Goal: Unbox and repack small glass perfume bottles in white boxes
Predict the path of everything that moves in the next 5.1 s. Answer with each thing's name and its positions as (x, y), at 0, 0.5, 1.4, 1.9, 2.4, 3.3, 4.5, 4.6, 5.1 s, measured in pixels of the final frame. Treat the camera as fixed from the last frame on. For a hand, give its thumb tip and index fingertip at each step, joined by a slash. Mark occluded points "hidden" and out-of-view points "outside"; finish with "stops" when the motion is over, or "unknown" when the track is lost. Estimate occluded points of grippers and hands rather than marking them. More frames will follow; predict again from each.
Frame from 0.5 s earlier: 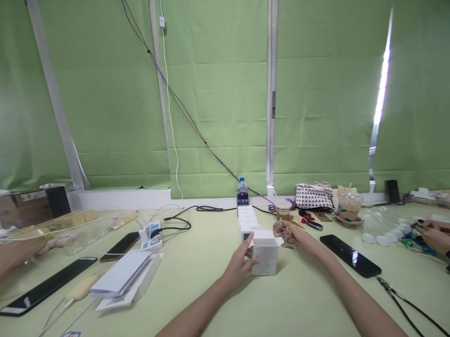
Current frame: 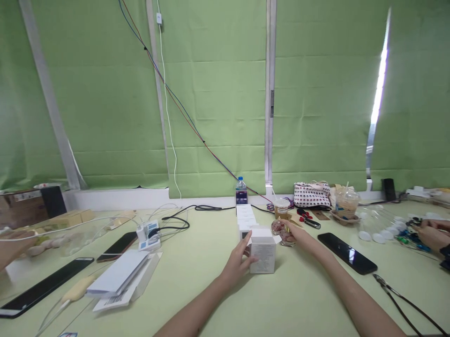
round glass perfume bottle with gold cap: (287, 235) (286, 235) (287, 236) (287, 234) (285, 227) (264, 240) (262, 248) (264, 250) hidden
left hand: (255, 257)/(250, 230) (254, 257)/(251, 230) (254, 257)/(251, 231) (258, 261)/(253, 232) (259, 263)/(252, 232) (261, 264)/(257, 236) (261, 266)/(257, 237) (261, 267)/(257, 237) (259, 263)/(256, 236)
right hand: (285, 238)/(279, 221) (285, 237)/(280, 221) (286, 238)/(279, 221) (287, 238)/(280, 220) (289, 226)/(283, 211) (269, 242)/(258, 226) (271, 253)/(258, 251) (268, 256)/(262, 253) (257, 261)/(259, 258)

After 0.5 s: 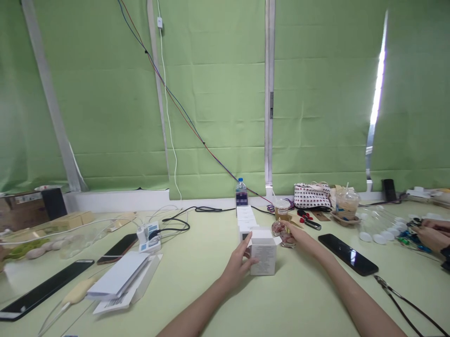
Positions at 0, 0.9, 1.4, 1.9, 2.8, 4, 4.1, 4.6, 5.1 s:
small white perfume box: (264, 256) (264, 259) (266, 258) (266, 258) (267, 264) stops
round glass perfume bottle with gold cap: (287, 237) (287, 237) (288, 235) (285, 228) (265, 242) (263, 250) (264, 252) hidden hidden
left hand: (255, 259)/(251, 232) (255, 259)/(251, 233) (259, 264)/(254, 234) (260, 265)/(253, 234) (262, 267)/(258, 238) (262, 269)/(258, 239) (262, 270)/(257, 239) (260, 265)/(257, 238) (263, 264)/(261, 248)
right hand: (286, 239)/(280, 223) (287, 240)/(280, 223) (288, 240)/(280, 222) (289, 228)/(284, 213) (270, 244)/(259, 228) (271, 255)/(259, 253) (269, 258)/(263, 255) (257, 264)/(260, 260) (264, 259)/(257, 256)

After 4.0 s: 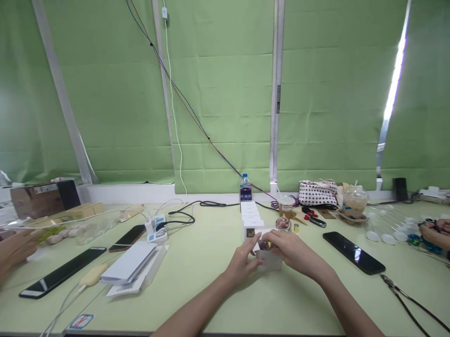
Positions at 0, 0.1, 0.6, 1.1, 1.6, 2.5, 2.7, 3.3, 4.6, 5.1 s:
left hand: (265, 262)/(261, 233) (264, 263)/(261, 233) (263, 258)/(260, 232) (266, 257)/(264, 242) (265, 259)/(264, 243) (261, 256)/(262, 241) (262, 256)/(262, 241) (263, 255)/(256, 235) (264, 255)/(259, 240) (261, 253)/(263, 237)
right hand: (275, 249)/(263, 247) (273, 251)/(266, 249) (261, 257)/(263, 254) (267, 253)/(261, 250) (267, 253)/(263, 249) (274, 237)/(267, 244) (274, 238)/(269, 247) (287, 230)/(277, 231) (282, 235)/(276, 240) (284, 244)/(268, 238)

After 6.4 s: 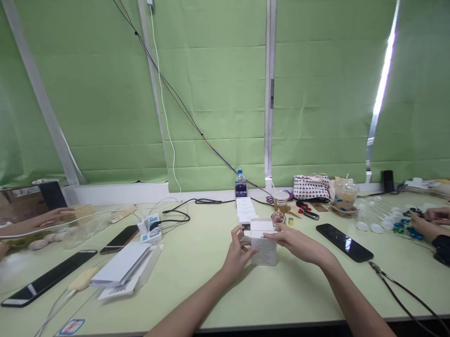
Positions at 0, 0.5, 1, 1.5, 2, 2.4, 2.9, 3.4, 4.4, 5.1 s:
left hand: (257, 247)/(246, 229) (256, 248)/(254, 235) (256, 249)/(257, 237) (256, 250)/(255, 233) (256, 249)/(256, 237) (258, 252)/(255, 237) (257, 251)/(254, 237) (251, 237)/(253, 238) (254, 235)/(250, 240) (255, 236)/(256, 238)
right hand: (272, 236)/(264, 241) (273, 237)/(264, 240) (276, 233)/(272, 231) (273, 232)/(267, 213) (271, 232)/(260, 230) (267, 232)/(259, 234) (267, 233)/(259, 235) (267, 233)/(260, 235) (268, 234)/(260, 237) (272, 233)/(265, 230)

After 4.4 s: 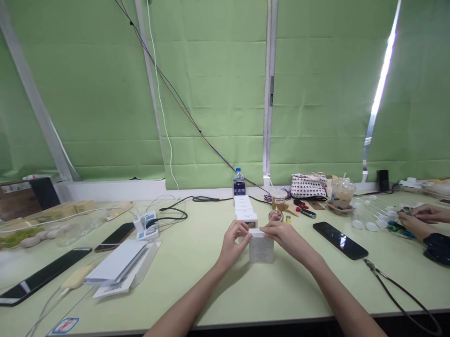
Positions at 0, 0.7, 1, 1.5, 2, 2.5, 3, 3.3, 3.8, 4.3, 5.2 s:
left hand: (251, 234)/(248, 239) (252, 235)/(254, 237) (253, 234)/(254, 237) (254, 234)/(254, 237) (252, 236)/(253, 237) (250, 238)/(251, 233) (248, 241)/(254, 238) stops
right hand: (265, 233)/(258, 236) (270, 232)/(263, 229) (273, 230)/(269, 239) (279, 236)/(274, 244) (281, 236)/(274, 243) (259, 235)/(250, 233) (259, 234)/(249, 233) (260, 234)/(250, 234) stops

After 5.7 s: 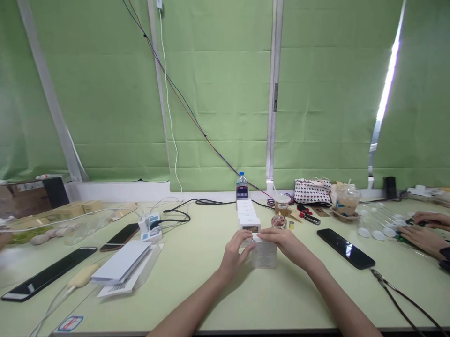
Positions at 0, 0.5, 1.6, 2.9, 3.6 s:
left hand: (253, 245)/(253, 239) (254, 238)/(254, 242) (256, 239)/(252, 242) (255, 243)/(260, 244) (248, 237)/(251, 240)

